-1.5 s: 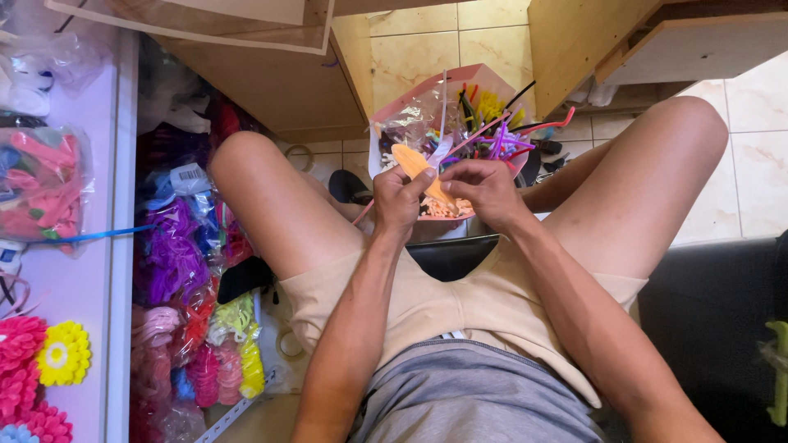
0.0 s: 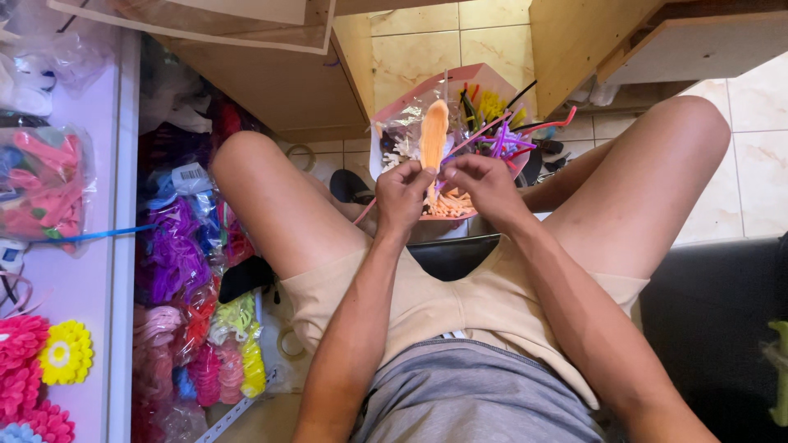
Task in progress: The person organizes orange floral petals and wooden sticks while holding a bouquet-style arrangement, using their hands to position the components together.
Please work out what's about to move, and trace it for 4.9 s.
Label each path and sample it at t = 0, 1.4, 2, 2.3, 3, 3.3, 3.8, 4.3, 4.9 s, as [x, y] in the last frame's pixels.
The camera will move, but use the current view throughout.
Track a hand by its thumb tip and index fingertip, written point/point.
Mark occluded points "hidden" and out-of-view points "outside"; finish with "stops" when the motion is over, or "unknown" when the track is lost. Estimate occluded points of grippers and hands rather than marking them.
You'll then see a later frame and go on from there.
orange pipe-cleaner petal: [432, 138] [460, 166] [461, 189] [460, 191] [457, 191] [458, 189] [435, 160] [418, 164] [428, 185]
left hand: [433, 170]/[431, 175] [443, 195]/[443, 197] [466, 209]/[462, 214] [466, 214]/[461, 219] [465, 212]/[464, 217] [463, 206]/[464, 214] [445, 178]/[449, 180] [423, 151]/[435, 167] [433, 156]/[450, 166]
right hand: [444, 172]/[441, 168] [452, 159]/[457, 161] [453, 165]/[461, 177] [452, 163]/[459, 179] [445, 159]/[453, 177] [452, 145]/[460, 170] [466, 128]/[449, 147] [429, 182]/[429, 192] [421, 193]/[421, 208]

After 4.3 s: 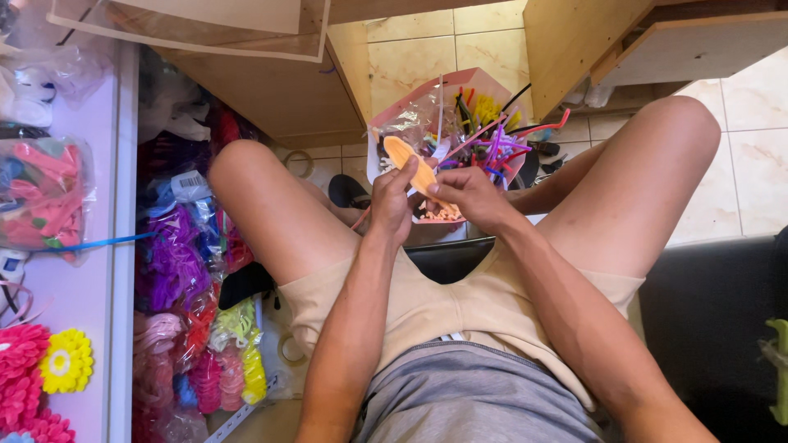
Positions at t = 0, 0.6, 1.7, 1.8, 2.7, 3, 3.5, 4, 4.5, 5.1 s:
orange pipe-cleaner petal: [414, 167] [424, 188] [420, 167] [435, 140] hidden hidden hidden hidden hidden hidden
left hand: [418, 155]/[431, 171] [428, 160]/[445, 169] [403, 148]/[412, 148] [399, 149]/[410, 149] [419, 167]/[422, 161] [410, 170]/[414, 163] [418, 172]/[420, 167] [435, 181]/[434, 171] [404, 136]/[411, 139] [422, 135]/[427, 137]
right hand: [425, 186]/[425, 196] [416, 197]/[418, 211] [426, 187]/[425, 185] [442, 163]/[440, 161] outside [452, 155]/[447, 151] [444, 203]/[444, 199] [449, 174]/[453, 174] [461, 108]/[461, 124] [432, 179]/[430, 168]

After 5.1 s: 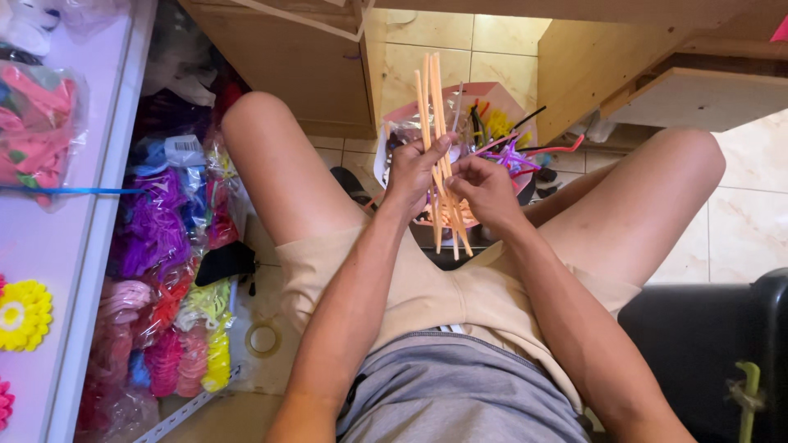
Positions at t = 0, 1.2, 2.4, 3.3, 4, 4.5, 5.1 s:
bunch of orange pipe cleaners: [440, 158] [414, 152] [419, 154] [426, 151] [424, 157] [423, 157] [433, 160]
left hand: [447, 134]/[450, 137] [426, 128]/[429, 131] [440, 133]/[439, 137] [426, 130]/[449, 124] [421, 134]/[430, 131] [429, 131]/[447, 132] [439, 142]/[451, 138]
right hand: [448, 180]/[447, 169] [511, 140]/[500, 133] [455, 166]/[444, 177] [436, 179]/[442, 177] [458, 160]/[458, 164] [464, 153]/[464, 171] [451, 171]/[444, 184]

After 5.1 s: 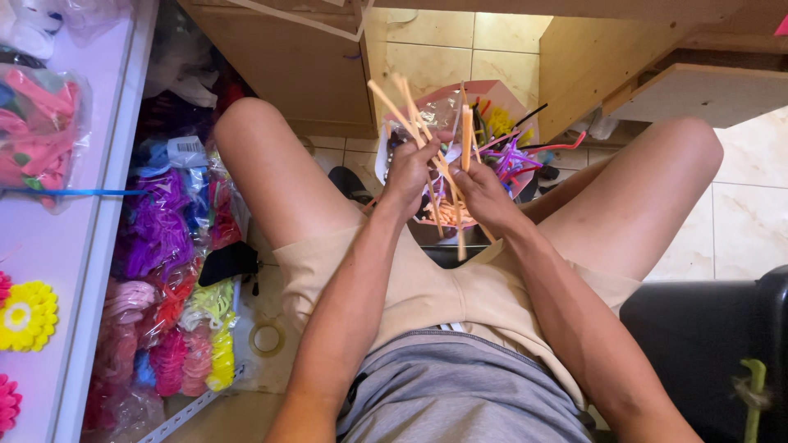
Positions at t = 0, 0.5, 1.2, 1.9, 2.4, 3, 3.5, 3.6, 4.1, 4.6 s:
bunch of orange pipe cleaners: [433, 158] [420, 155] [419, 151] [437, 156] [430, 158] [426, 160] [439, 141] [442, 141] [439, 142] [448, 145]
left hand: [440, 139]/[452, 136] [413, 130]/[425, 130] [397, 122]/[407, 124] [460, 150]/[462, 140] [428, 133]/[431, 128] [427, 129]/[432, 125] [432, 136]/[434, 130] [438, 138]/[442, 131] [457, 145]/[451, 157] [455, 142]/[448, 148]
right hand: [451, 168]/[445, 182] [449, 169]/[447, 186] [509, 137]/[498, 128] [456, 158]/[461, 152] [459, 155]/[446, 170] [460, 154]/[450, 164] [486, 141]/[479, 137] [496, 136]/[488, 132] [456, 159]/[452, 182] [497, 132]/[494, 125]

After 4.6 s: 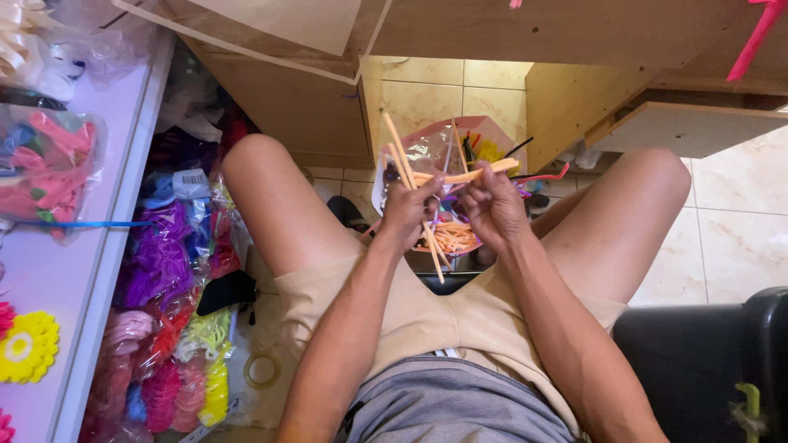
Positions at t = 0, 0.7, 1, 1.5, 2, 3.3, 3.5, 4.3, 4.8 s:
bunch of orange pipe cleaners: [437, 180] [435, 171] [460, 156] [481, 170] [484, 132] [478, 138] [499, 128] [505, 136] [532, 131]
left hand: [443, 177]/[438, 183] [413, 133]/[434, 133] [415, 105]/[433, 108] [445, 145]/[457, 149] [468, 111]/[479, 119] [452, 107]/[462, 108] [454, 112]/[462, 110] [439, 98]/[466, 101] [386, 81]/[400, 77]
right hand: [482, 168]/[479, 162] [432, 196]/[429, 187] [453, 177]/[451, 149] [522, 149]/[510, 144] [486, 118]/[493, 107] [481, 142]/[474, 139] [504, 115]/[498, 112] [478, 126]/[481, 133] [529, 108]/[518, 112]

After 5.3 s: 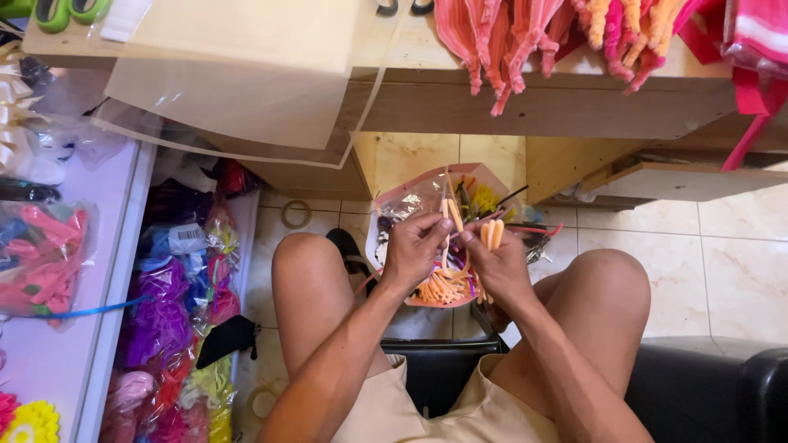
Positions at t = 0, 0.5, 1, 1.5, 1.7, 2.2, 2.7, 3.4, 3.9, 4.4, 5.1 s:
bunch of orange pipe cleaners: [485, 244] [471, 266] [479, 261] [482, 257] [492, 253] [505, 246] [486, 263] [473, 272] [466, 272] [462, 267] [459, 267]
left hand: [448, 222]/[454, 227] [425, 209]/[433, 208] [420, 204]/[427, 202] [419, 206]/[426, 205] [422, 206]/[429, 205] [428, 215]/[423, 191] [447, 230]/[450, 228] [460, 245]/[465, 221] [453, 250]/[461, 227] [441, 237]/[447, 216] [449, 241]/[455, 217]
right hand: [459, 235]/[458, 235] [456, 232]/[438, 249] [472, 230]/[459, 236] [472, 234]/[470, 232] [486, 230]/[482, 223] [472, 240]/[473, 238] [483, 231]/[469, 228] [463, 229]/[468, 222] [456, 236]/[461, 227] [477, 227]/[474, 224] [467, 229]/[462, 238]

